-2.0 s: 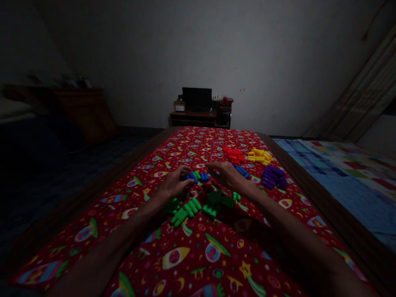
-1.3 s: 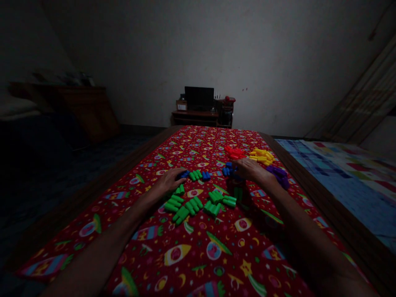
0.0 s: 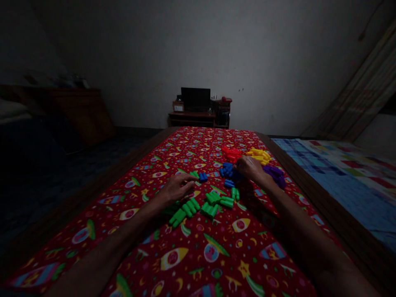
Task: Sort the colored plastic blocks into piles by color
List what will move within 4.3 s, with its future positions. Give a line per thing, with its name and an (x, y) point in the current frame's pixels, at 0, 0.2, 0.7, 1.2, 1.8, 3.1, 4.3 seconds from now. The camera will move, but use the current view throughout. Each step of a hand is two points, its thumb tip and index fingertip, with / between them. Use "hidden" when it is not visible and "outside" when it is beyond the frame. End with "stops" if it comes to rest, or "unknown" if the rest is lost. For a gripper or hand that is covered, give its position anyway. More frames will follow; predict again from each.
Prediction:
blue plastic block: (203, 177) (203, 177) (203, 177) (203, 177) (223, 171) hidden hidden
blue plastic block: (229, 184) (229, 184) (226, 174) hidden hidden hidden hidden
green plastic block: (178, 218) (178, 218) (178, 218) (178, 218) (178, 218) (178, 218) (184, 189)
green plastic block: (191, 207) (191, 207) (191, 207) (191, 207) (191, 207) (178, 200) (190, 180)
left hand: (194, 183)/(198, 182) (192, 180)/(196, 181) (190, 181)/(194, 180) (198, 182)/(202, 173) (219, 170)/(214, 161) (191, 176)/(193, 174) (190, 170)/(193, 168)
right hand: (235, 166)/(238, 168) (231, 166)/(234, 167) (227, 179)/(226, 175) (235, 167)/(234, 166) (217, 174)/(212, 173) (218, 176)/(220, 179) (237, 192)/(227, 186)

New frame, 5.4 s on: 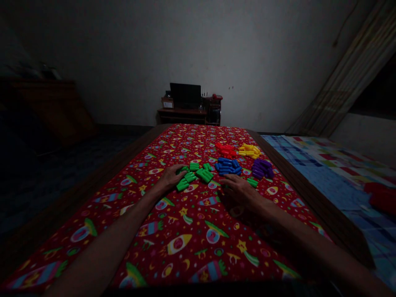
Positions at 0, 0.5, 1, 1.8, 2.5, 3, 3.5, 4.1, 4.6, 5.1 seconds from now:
green plastic block: (194, 167) (194, 167) (194, 167) (194, 167) (194, 167) (194, 167) (194, 167) (194, 167) (196, 167) (237, 176)
green plastic block: (190, 177) (190, 177) (212, 183) (257, 185) (257, 185) (257, 185) (257, 185) (257, 185) hidden hidden
green plastic block: (205, 175) (205, 175) (205, 175) (209, 180) (219, 182) (217, 181) (251, 177) (250, 182) hidden hidden
green plastic block: (201, 170) (201, 170) (201, 170) (201, 170) (201, 170) (204, 171) (207, 177) (239, 189) stops
left hand: (187, 171)/(188, 168) (188, 167)/(188, 166) (209, 185)/(211, 182) (204, 180)/(206, 178) (194, 183)/(191, 180) (202, 182)/(206, 176) (206, 184)/(206, 178) (232, 194)/(239, 185) (201, 169)/(202, 162) (241, 179)/(235, 168)
right hand: (224, 188)/(218, 184) (238, 181)/(231, 177) (226, 184)/(222, 183) (221, 191)/(215, 176) (249, 183)/(244, 181) (221, 193)/(211, 186) (253, 181)/(251, 177) (262, 188)/(259, 186) (250, 175)/(252, 180) (236, 183)/(230, 178)

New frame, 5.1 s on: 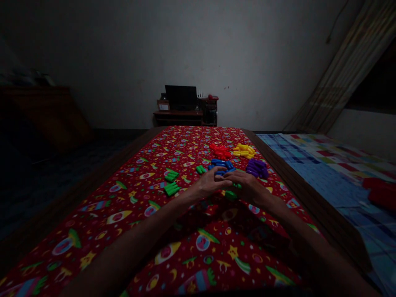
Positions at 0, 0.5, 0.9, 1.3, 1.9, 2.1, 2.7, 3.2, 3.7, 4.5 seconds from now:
green plastic block: (228, 179) (244, 181) (246, 183) hidden hidden hidden hidden hidden hidden hidden
green plastic block: (200, 170) (200, 170) (200, 170) (199, 170) (233, 180) (238, 184) hidden hidden hidden hidden
green plastic block: (172, 189) (172, 189) (172, 189) (172, 189) (172, 189) (172, 189) (172, 189) (176, 189) (228, 186) (245, 189)
green plastic block: (171, 176) (171, 176) (171, 176) (171, 176) (171, 176) (173, 175) (227, 188) (243, 184) (243, 183) (252, 186)
green plastic block: (231, 194) (231, 194) (231, 194) (231, 194) (231, 194) (231, 194) (231, 194) (231, 194) (231, 194) (246, 197)
left hand: (233, 182)/(228, 170) (195, 170)/(199, 162) (196, 173)/(201, 164) (199, 174)/(197, 173) (207, 174)/(207, 170) (180, 173)/(181, 169) (225, 185)/(222, 171) (176, 193)/(179, 185) (225, 193)/(227, 178) (247, 205)/(246, 179)
right hand: (228, 186)/(222, 182) (246, 182)/(246, 182) (247, 173)/(246, 178) (246, 173)/(244, 179) (236, 183)/(231, 183) (238, 186)/(237, 187) (224, 192)/(215, 182) (244, 178)/(241, 180) (241, 174)/(242, 180) (250, 174)/(250, 179)

